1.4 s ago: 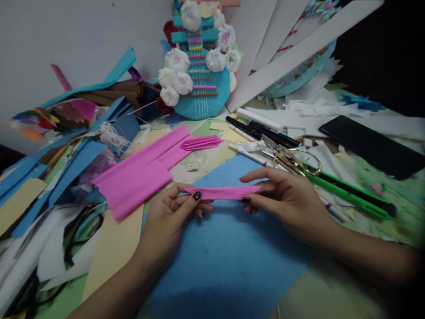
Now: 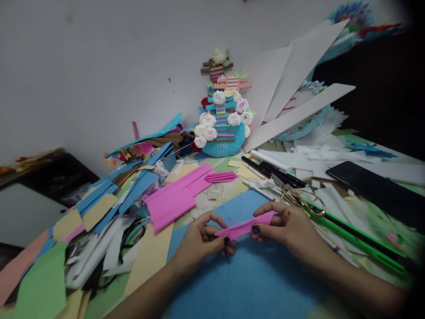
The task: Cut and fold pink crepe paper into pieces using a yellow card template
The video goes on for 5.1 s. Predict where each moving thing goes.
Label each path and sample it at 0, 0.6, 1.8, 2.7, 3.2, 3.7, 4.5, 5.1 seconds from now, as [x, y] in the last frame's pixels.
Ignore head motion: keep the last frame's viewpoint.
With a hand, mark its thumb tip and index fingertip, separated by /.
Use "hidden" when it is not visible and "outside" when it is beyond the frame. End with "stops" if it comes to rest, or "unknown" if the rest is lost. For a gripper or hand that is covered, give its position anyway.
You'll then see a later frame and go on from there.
small folded pink crepe strip with pointed ends: [246, 227] [233, 159] [232, 167] stops
large pink crepe paper sheet: [175, 195] [175, 195] [175, 195] [178, 203] [206, 233] [219, 232] [212, 208] [214, 246]
left hand: [237, 240]/[226, 232] [226, 156]/[223, 154] [244, 297]/[250, 303] [171, 203]/[171, 196] [181, 204]/[183, 197] [209, 236]/[223, 231] [235, 177]/[235, 178] [224, 188]/[224, 184]
right hand: [251, 227]/[254, 220] [259, 227]/[248, 229] [245, 285]/[251, 284] [242, 261]/[249, 270] [248, 244]/[238, 230] [245, 265]/[229, 260] [262, 236]/[249, 211] [259, 224]/[253, 213]

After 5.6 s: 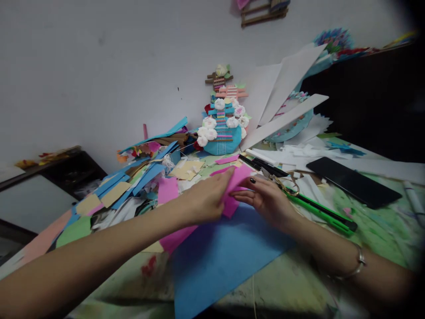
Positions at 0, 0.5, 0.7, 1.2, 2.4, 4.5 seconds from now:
large pink crepe paper sheet: [203, 211] [183, 175] [185, 186] stops
long rectangular pink crepe paper strip: [230, 206] [222, 198] [218, 203] [225, 204] [236, 222] [239, 246]
yellow card template: [154, 245] [154, 245] [154, 245] [154, 245] [154, 245] [198, 218]
left hand: [227, 203]/[236, 168] [205, 160]/[204, 151] [203, 161]/[202, 151] [219, 211]/[212, 209] [237, 279]/[251, 263] [186, 205]/[182, 216]
right hand: [249, 183]/[238, 184] [236, 213]/[229, 219] [241, 211]/[229, 213] [241, 196]/[237, 192] [319, 193]/[298, 181] [256, 229]/[245, 204]

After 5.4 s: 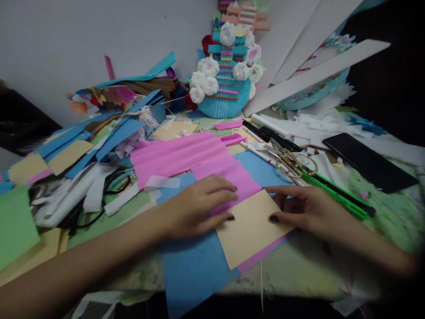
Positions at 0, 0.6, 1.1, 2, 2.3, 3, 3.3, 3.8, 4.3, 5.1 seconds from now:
long rectangular pink crepe paper strip: [232, 186] [241, 208] [234, 208] [234, 208] [229, 211] [237, 206] [234, 201] [236, 217] [216, 199] [221, 191]
yellow card template: [254, 227] [266, 181] [284, 200] [257, 207] [259, 209] [274, 192] [276, 189] [252, 190] [233, 190] [216, 152]
left hand: [229, 212]/[239, 200] [226, 207]/[236, 200] [228, 217]/[241, 211] [223, 222]/[232, 210] [222, 234]/[231, 204] [225, 248]/[233, 211] [218, 247]/[231, 216] [227, 252]/[240, 228] [254, 253]/[264, 248] [213, 183]/[213, 178]
right hand: [271, 217]/[260, 194] [317, 178]/[316, 170] [324, 235]/[318, 229] [289, 245]/[272, 234] [293, 247]/[276, 233] [307, 223]/[298, 213] [311, 219]/[304, 210] [287, 219]/[276, 208] [275, 211]/[257, 202] [306, 168]/[297, 151]

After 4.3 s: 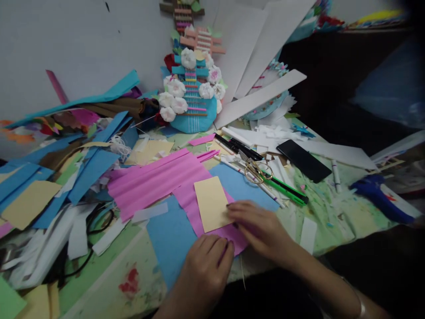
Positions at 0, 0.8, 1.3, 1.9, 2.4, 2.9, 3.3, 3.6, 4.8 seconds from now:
long rectangular pink crepe paper strip: [199, 217] [203, 207] [195, 191] [191, 186] [196, 179] [199, 181] [192, 178] [196, 178] [188, 183]
yellow card template: [212, 204] [212, 179] stops
gold-handled scissors: [253, 170] [258, 168] [243, 171] [220, 176] [230, 171] [230, 173] [234, 169] [238, 166] [235, 177]
left hand: [231, 253]/[238, 247] [195, 204]/[195, 197] [183, 192]/[184, 187] [176, 181]/[180, 178] [191, 198]/[163, 158] unknown
right hand: [242, 219]/[230, 214] [265, 174]/[258, 160] unknown

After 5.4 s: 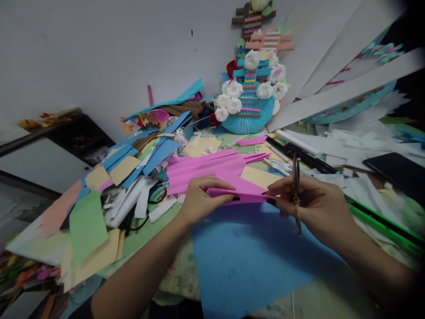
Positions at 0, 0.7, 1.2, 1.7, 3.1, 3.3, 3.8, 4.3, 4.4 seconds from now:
long rectangular pink crepe paper strip: [239, 189] [236, 190] [234, 189] [228, 185] [236, 194] stops
gold-handled scissors: [297, 195] [301, 198] [313, 191] [304, 212] [293, 218] [295, 218] [295, 216] [291, 214] [291, 214]
left hand: [236, 195]/[237, 190] [241, 199]/[240, 175] [229, 192]/[233, 190] [219, 186]/[221, 183] [231, 196]/[234, 194] stops
right hand: [269, 199]/[270, 192] [270, 200]/[273, 195] [298, 201]/[268, 189] [301, 233]/[295, 215] [284, 238]/[278, 212] [285, 237]/[283, 213] [287, 232]/[284, 213] [284, 229]/[285, 213] [282, 230]/[284, 213]

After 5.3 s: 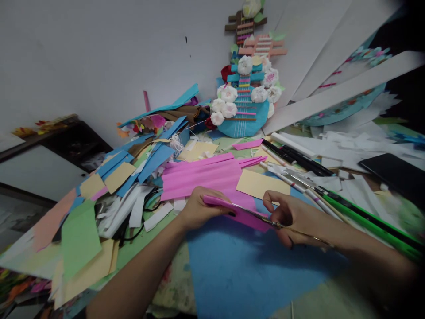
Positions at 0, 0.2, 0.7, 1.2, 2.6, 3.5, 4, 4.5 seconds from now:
long rectangular pink crepe paper strip: [239, 209] [241, 211] [242, 212] [244, 214] [241, 228] stops
yellow card template: [262, 185] [262, 185] [262, 185] [262, 185] [262, 185] [266, 188] [246, 212] [253, 224]
gold-handled scissors: [276, 225] [275, 227] [275, 227] [276, 227] [280, 170] [289, 163] [292, 165] [280, 174]
left hand: [234, 211]/[237, 211] [238, 215]/[241, 216] [238, 216]/[242, 217] [240, 219]/[244, 219] unknown
right hand: [274, 246]/[270, 215] [271, 251]/[270, 215] [270, 253]/[271, 215] [273, 251]/[272, 214] [287, 184]/[281, 169] [297, 174]/[293, 161] [296, 174]/[292, 162] [278, 187]/[273, 170]

